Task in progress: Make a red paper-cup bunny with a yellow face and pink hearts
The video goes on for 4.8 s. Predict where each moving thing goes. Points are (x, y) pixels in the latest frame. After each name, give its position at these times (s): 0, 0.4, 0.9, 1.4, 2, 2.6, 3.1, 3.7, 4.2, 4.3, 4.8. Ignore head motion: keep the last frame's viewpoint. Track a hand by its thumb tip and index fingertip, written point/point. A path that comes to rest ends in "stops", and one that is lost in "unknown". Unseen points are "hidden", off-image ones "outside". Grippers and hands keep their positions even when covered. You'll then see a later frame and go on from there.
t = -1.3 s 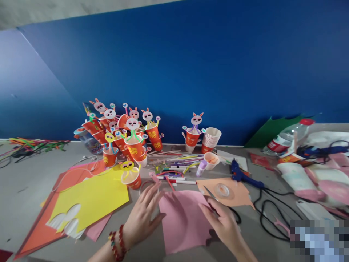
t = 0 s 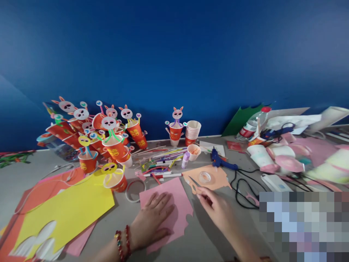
pink paper sheet: (168, 211) (159, 202) stops
small clear tape roll: (205, 177) (205, 177) (205, 177) (206, 181) (189, 209) stops
left hand: (170, 233)/(176, 207) (176, 247)/(186, 221) (179, 240)/(187, 213) (173, 228)/(180, 209) (186, 223)/(184, 201) (190, 219)/(189, 198) (190, 218)/(189, 198) (191, 216)/(190, 200) (188, 216)/(190, 201) (188, 216)/(189, 201) (190, 221)/(189, 200)
right hand: (202, 194)/(198, 190) (210, 193)/(207, 191) (209, 187)/(207, 180) (205, 186)/(204, 173) (193, 217)/(187, 197) (196, 216)/(189, 194) (196, 216)/(190, 193) (196, 217)/(190, 195) (197, 212)/(192, 195) (197, 203)/(193, 192) (161, 177)/(163, 178)

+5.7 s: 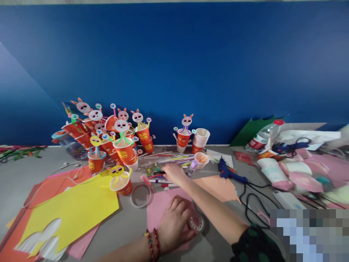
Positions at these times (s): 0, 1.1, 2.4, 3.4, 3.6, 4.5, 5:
black and white pen: hidden (165, 157) (170, 172) (197, 215) (198, 216) (196, 240) (195, 258)
left hand: (199, 235)/(196, 217) (199, 236)/(195, 216) (197, 237)/(195, 214) (198, 239)/(196, 214) (197, 240)/(198, 212) (194, 245)/(185, 236) outside/(188, 257)
right hand: (163, 175)/(164, 173) (163, 156)/(161, 162) (167, 172)/(169, 180) (198, 216)/(202, 226) (198, 216)/(201, 226) (204, 248)/(191, 230) outside/(192, 246)

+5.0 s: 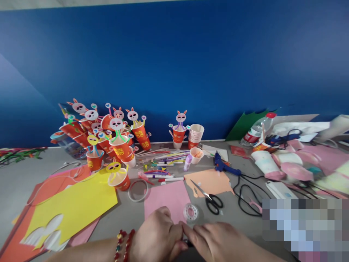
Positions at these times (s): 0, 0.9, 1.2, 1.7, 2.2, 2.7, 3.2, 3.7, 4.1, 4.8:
black and white pen: (187, 242) (232, 192) (204, 203) (232, 220) (212, 213) (206, 211) (206, 217) (204, 219) (204, 208) (189, 196)
left hand: (188, 247)/(180, 242) (142, 198)/(140, 210) (159, 172)/(159, 173) (191, 221)/(190, 199) (194, 226)/(194, 205) (192, 224)/(193, 205) (190, 223)/(193, 205) (188, 221)/(193, 205) (193, 224)/(193, 205) (197, 228)/(191, 202)
right hand: (203, 249)/(184, 232) (229, 194)/(220, 178) (209, 207)/(197, 199) (223, 213)/(210, 207) (203, 209)/(198, 213) (197, 207)/(196, 214) (197, 211)/(194, 215) (196, 212)/(193, 217) (195, 206)/(196, 214) (189, 202)/(191, 209)

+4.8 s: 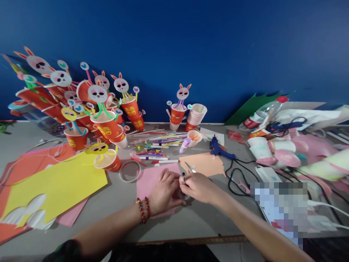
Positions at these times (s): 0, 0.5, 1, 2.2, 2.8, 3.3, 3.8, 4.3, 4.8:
small clear tape roll: (182, 194) (182, 195) (180, 194) (181, 193) (176, 191) (178, 196) (177, 196) (176, 196) (174, 196)
black and white pen: (184, 179) (183, 182) (188, 193) (209, 194) (202, 206) (199, 207) (199, 206) (199, 202) (192, 202)
left hand: (189, 207)/(185, 184) (187, 207)/(186, 182) (186, 204)/(185, 186) (186, 206)/(185, 185) (178, 197)/(179, 181) (178, 206)/(180, 188) (178, 206)/(180, 188) (177, 205)/(179, 188) (174, 204)/(179, 188)
right hand: (183, 184)/(185, 190) (182, 185)/(183, 190) (185, 191)/(185, 195) (200, 189)/(194, 184) (195, 200)/(189, 191) (193, 200)/(185, 190) (192, 199)/(184, 190) (189, 198)/(186, 199) (184, 199)/(182, 204)

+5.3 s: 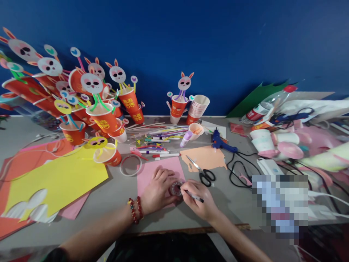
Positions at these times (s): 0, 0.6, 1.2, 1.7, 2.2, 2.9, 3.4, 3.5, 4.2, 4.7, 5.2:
small clear tape roll: (176, 189) (176, 190) (177, 190) (176, 190) (175, 189) (175, 188) (175, 188) (175, 189) (173, 180) (192, 171) (198, 153)
black and white pen: (193, 195) (180, 193) (179, 176) (185, 175) (189, 183) (192, 193) (191, 196) (196, 195) (191, 191) (206, 181) (216, 164)
left hand: (176, 197)/(181, 181) (177, 197)/(179, 180) (180, 199)/(180, 179) (181, 200)/(180, 179) (180, 198)/(180, 182) (178, 197)/(179, 181) (176, 196)/(179, 182) (178, 197)/(180, 182) (171, 184)/(175, 173) (173, 190)/(175, 172) (171, 186)/(177, 178)
right hand: (185, 191)/(183, 196) (180, 188)/(178, 191) (179, 183)/(180, 189) (179, 181)/(182, 187) (183, 184)/(184, 190) (186, 190)/(185, 195) (185, 194)/(185, 199) (188, 193)/(187, 198) (185, 196)/(180, 181) (199, 180)/(194, 177) (215, 162)/(206, 151)

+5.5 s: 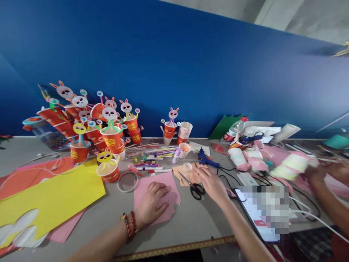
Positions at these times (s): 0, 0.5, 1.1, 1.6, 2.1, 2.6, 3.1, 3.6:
pink paper sheet: (157, 196) (157, 196) (160, 197) (213, 182) (226, 177) (236, 180) (277, 204) (218, 182)
left hand: (166, 202)/(171, 192) (165, 202)/(170, 192) (162, 197)/(167, 185) (153, 179)/(155, 171) (165, 211)/(165, 183) (193, 243)/(191, 201) (163, 213)/(164, 184) outside/(235, 249)
right hand: (202, 176)/(193, 169) (178, 194)/(172, 186) (179, 191)/(175, 175) (221, 183)/(229, 172) (238, 186)/(243, 180) (244, 188)/(250, 184) (287, 211)/(292, 210) (236, 187)/(240, 185)

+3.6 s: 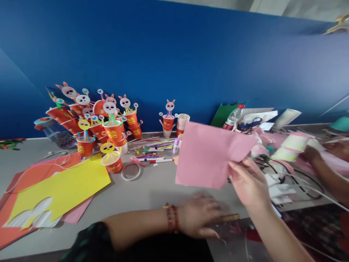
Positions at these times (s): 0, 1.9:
pink paper sheet: (209, 155) (150, 163)
left hand: (225, 248)/(233, 222) (156, 172)/(162, 181)
right hand: (228, 161)/(233, 160) (201, 170)/(202, 176)

